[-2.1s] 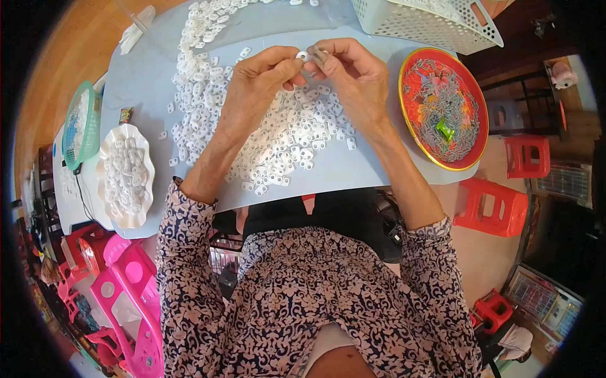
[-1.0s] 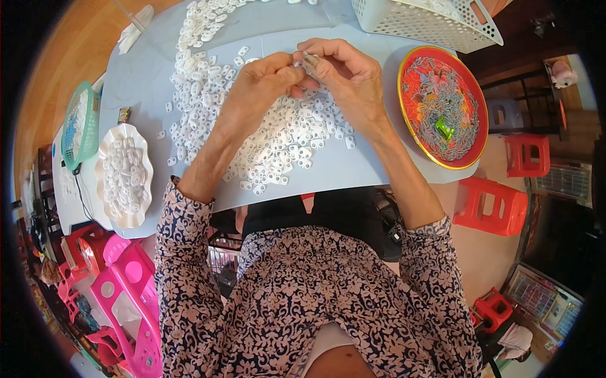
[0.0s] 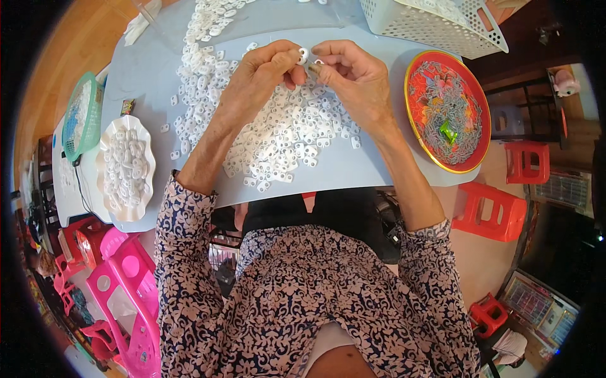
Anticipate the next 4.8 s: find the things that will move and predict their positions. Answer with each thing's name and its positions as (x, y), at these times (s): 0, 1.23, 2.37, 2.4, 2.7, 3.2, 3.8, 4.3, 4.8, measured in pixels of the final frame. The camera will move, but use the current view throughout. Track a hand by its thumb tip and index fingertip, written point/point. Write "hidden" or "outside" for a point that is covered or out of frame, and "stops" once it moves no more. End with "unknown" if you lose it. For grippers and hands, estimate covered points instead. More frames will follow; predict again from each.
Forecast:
left hand: (294, 52)/(306, 66) (298, 59)/(299, 78) (299, 56)/(300, 74) (300, 57)/(300, 75) (303, 57)/(304, 72) (286, 44)/(290, 64) (295, 53)/(297, 75) (285, 44)/(289, 46) (281, 42)/(286, 46)
right hand: (318, 69)/(316, 54) (319, 67)/(315, 49) (309, 77)/(312, 51) (309, 77)/(312, 51) (309, 77)/(312, 53) (327, 61)/(323, 51) (325, 61)/(319, 57) (319, 56)/(318, 52) (317, 56)/(322, 51)

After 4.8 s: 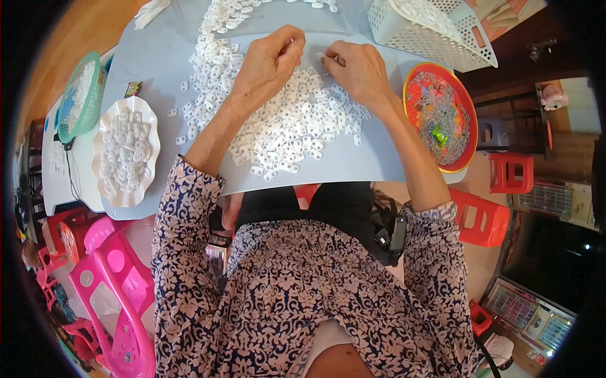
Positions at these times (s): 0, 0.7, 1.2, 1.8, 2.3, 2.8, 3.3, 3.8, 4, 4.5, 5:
white oval plastic buckle piece: (321, 54) (318, 56) (310, 46) (311, 49) (297, 43) (298, 47) (284, 46) (272, 46) stops
left hand: (300, 43)/(301, 47) (311, 47)/(310, 69) (301, 42)/(309, 59) (300, 41)/(307, 57) (288, 36)/(289, 55) (288, 40)/(289, 57) (295, 57)/(293, 56) (318, 76)/(323, 72) (318, 75)/(321, 72) (319, 66)/(322, 65) (315, 60)/(321, 59)
right hand: (326, 60)/(331, 56) (325, 55)/(337, 71) (329, 41)/(327, 59) (316, 36)/(309, 43) (324, 69)/(317, 63) (322, 69)/(323, 68) (341, 76)/(340, 68) (345, 75)/(342, 64) (338, 66)/(331, 59) (335, 62)/(331, 51) (338, 61)/(335, 50)

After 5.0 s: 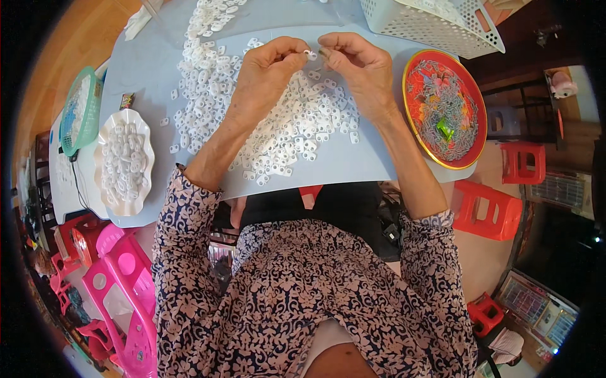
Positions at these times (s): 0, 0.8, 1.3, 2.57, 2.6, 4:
white plastic buckle piece: (311, 55) (311, 61) (313, 64) (318, 65) (318, 66) (342, 41)
left hand: (301, 57)/(308, 55) (306, 59)/(315, 58) (308, 61)/(314, 61) (313, 65)/(316, 75) (313, 65)/(316, 75) (289, 46)/(295, 47)
right hand: (325, 55)/(321, 44) (324, 58)/(319, 48) (324, 60)/(319, 47) (324, 57)/(322, 60) (323, 57)/(323, 60) (349, 39)/(343, 43)

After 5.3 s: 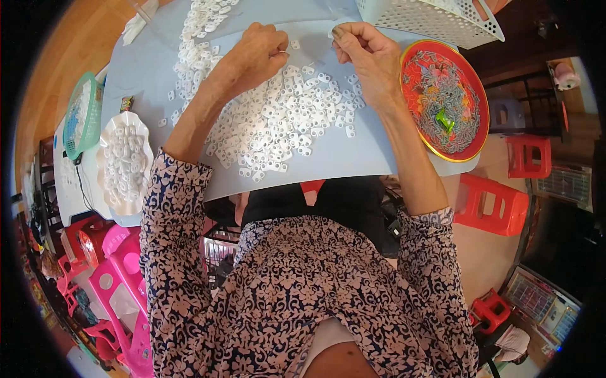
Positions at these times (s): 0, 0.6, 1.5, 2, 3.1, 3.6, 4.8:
white plastic buckle piece: (331, 34) (321, 39) (313, 49) (313, 51) (308, 55) (305, 59) hidden
white oval plastic buckle piece: (283, 53) (300, 47) (299, 49) (296, 44) (307, 43) (305, 50) (311, 66)
left hand: (280, 54)/(277, 54) (292, 52)/(300, 49) (293, 50)/(304, 45) (289, 48)/(295, 36) (295, 45)/(305, 50) (293, 48)/(298, 62) (297, 60)/(294, 78)
right hand: (336, 34)/(333, 36) (328, 35)/(319, 35) (321, 44)/(311, 43) (319, 46)/(313, 40) (314, 51)/(314, 36) (300, 70)/(303, 45) (308, 76)/(314, 61)

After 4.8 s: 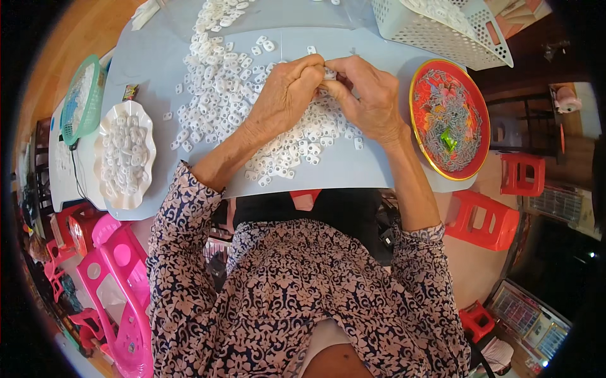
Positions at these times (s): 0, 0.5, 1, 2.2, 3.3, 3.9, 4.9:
left hand: (316, 67)/(310, 85) (311, 66)/(305, 83) (315, 61)/(314, 76) (287, 41)/(291, 57) (305, 40)/(303, 42) (302, 36)/(304, 32) (325, 65)/(322, 63)
right hand: (325, 84)/(332, 70) (318, 81)/(326, 67) (326, 74)/(324, 61) (343, 65)/(345, 64) (344, 71)/(347, 65) (344, 69)/(348, 63) (351, 67)/(351, 58)

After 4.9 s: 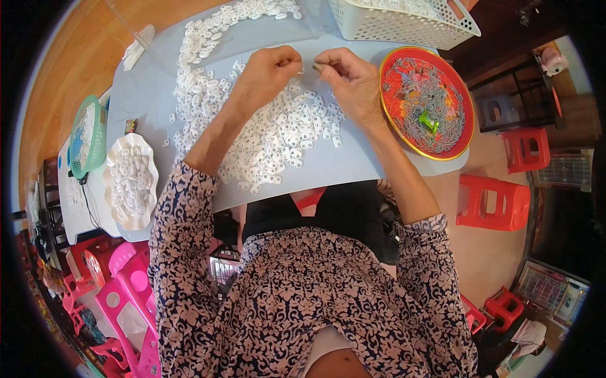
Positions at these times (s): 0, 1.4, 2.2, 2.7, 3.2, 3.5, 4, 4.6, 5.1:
white plastic buckle piece: (300, 70) (305, 80) (310, 76) (311, 79) (309, 79) (310, 80) (311, 73) (317, 72) (315, 70)
white oval plastic buckle piece: hidden hidden hidden hidden hidden hidden hidden (258, 64) (282, 69)
left hand: (298, 75)/(295, 73) (302, 82)/(305, 83) (308, 82)/(311, 82) (305, 82)/(309, 84) (305, 85)/(311, 88) (305, 85)/(311, 89) (307, 79)/(312, 85) (244, 64)/(249, 60) (284, 72)/(274, 71)

